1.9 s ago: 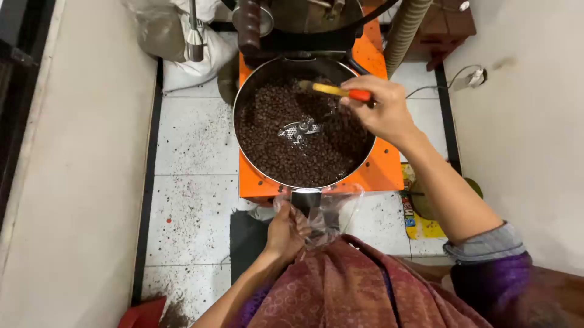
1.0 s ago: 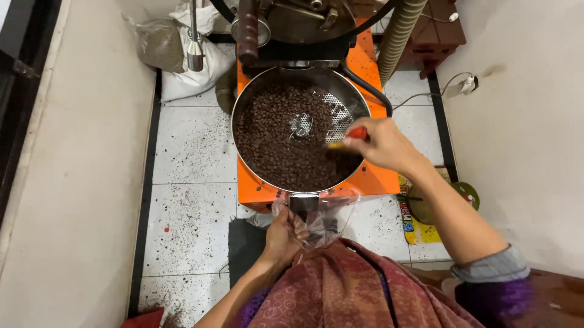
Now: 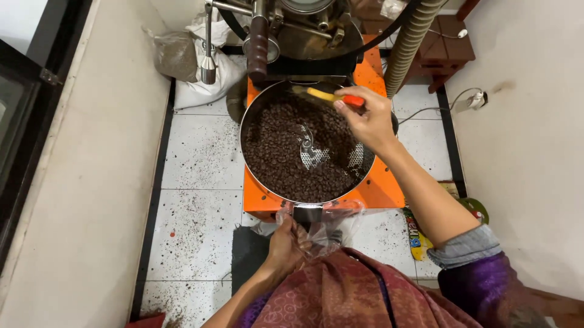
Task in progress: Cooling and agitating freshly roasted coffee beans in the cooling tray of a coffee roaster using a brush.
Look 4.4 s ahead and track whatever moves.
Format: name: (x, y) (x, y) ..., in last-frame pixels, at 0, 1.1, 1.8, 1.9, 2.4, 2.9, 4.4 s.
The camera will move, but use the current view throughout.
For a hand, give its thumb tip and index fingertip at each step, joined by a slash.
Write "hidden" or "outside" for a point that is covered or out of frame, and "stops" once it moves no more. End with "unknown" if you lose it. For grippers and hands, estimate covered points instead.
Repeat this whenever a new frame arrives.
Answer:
yellow brush with red handle tip: (325, 96) (359, 137) (323, 144) (323, 127) (287, 160) (340, 153) (319, 161)
right hand: (334, 103)/(335, 94) (361, 127)/(361, 128) (337, 150)/(336, 142) (333, 130)/(333, 121) (294, 151)/(291, 148) (356, 145)/(348, 143) (334, 153)/(328, 146)

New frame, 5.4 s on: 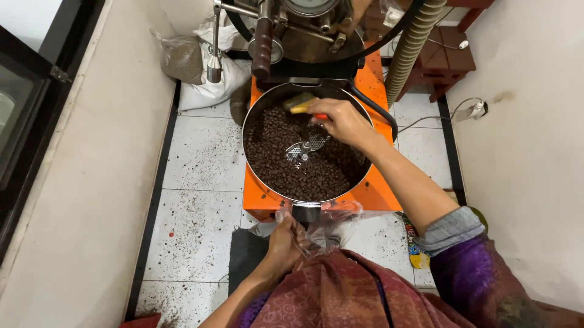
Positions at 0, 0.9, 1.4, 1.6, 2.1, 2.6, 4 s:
yellow brush with red handle tip: (303, 108) (353, 162) (325, 134) (343, 117) (344, 172) (325, 110) (318, 139)
right hand: (310, 121)/(305, 114) (353, 155)/(352, 153) (339, 136)/(335, 127) (350, 126)/(350, 117) (344, 162)/(341, 161) (338, 122)/(338, 113) (335, 142)/(332, 135)

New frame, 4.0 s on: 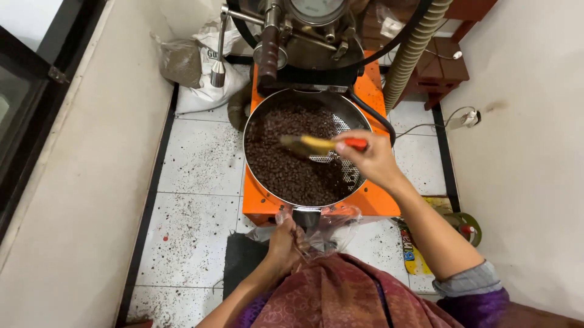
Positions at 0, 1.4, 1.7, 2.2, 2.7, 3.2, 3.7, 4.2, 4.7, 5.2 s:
yellow brush with red handle tip: (319, 144) (338, 127) (353, 157) (322, 179) (342, 128) (349, 122) (328, 110) (302, 109) (308, 118) (348, 154)
right hand: (336, 148)/(333, 140) (347, 133)/(347, 129) (355, 153)/(358, 153) (329, 171)/(326, 167) (359, 131)/(359, 123) (365, 123)/(365, 115) (336, 122)/(336, 115) (313, 121)/(311, 114) (317, 127)/(313, 118) (336, 161)/(355, 158)

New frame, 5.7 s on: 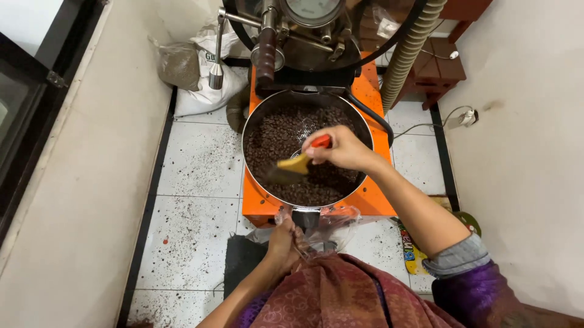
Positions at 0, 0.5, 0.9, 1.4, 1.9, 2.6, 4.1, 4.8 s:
yellow brush with red handle tip: (297, 163) (321, 121) (333, 113) (351, 126) (317, 169) (335, 114) (320, 172) (337, 126)
right hand: (307, 154)/(303, 150) (333, 121)/(332, 115) (343, 120)/(342, 111) (353, 119)/(359, 125) (320, 150)/(321, 152) (351, 111)/(351, 107) (330, 157)/(329, 153) (355, 122)/(355, 117)

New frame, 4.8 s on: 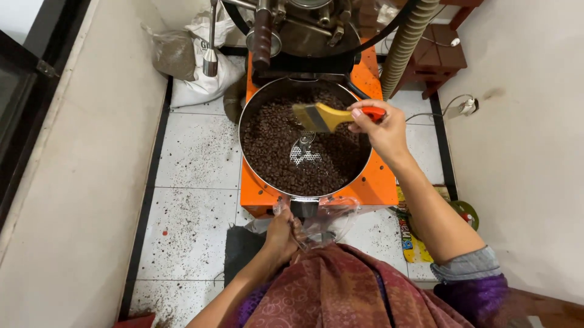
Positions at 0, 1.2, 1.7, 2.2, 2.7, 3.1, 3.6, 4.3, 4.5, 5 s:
yellow brush with red handle tip: (335, 116) (350, 146) (304, 149) (328, 105) (319, 107) (301, 115) (354, 136) (304, 151) (322, 119) (323, 110)
right hand: (353, 112)/(353, 106) (351, 135)/(350, 136) (322, 138)/(321, 135) (335, 115)/(335, 107) (328, 120)/(325, 114) (309, 130)/(303, 125) (356, 132)/(356, 128) (324, 140)/(321, 136) (335, 120)/(334, 112) (332, 119)/(331, 110)

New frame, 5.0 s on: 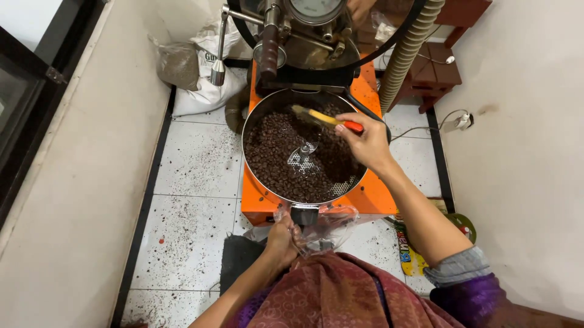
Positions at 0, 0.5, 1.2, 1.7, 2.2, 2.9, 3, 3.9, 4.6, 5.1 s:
yellow brush with red handle tip: (326, 118) (328, 115) (340, 159) (309, 137) (317, 131) (301, 172) (312, 174) (354, 167) (282, 150) (318, 116)
right hand: (334, 127)/(334, 119) (336, 127)/(334, 119) (342, 148)/(342, 146) (327, 132)/(326, 127) (332, 128)/(332, 122) (307, 159)/(305, 157) (318, 159)/(314, 158) (364, 162)/(353, 166) (291, 151)/(288, 144) (326, 123)/(326, 116)

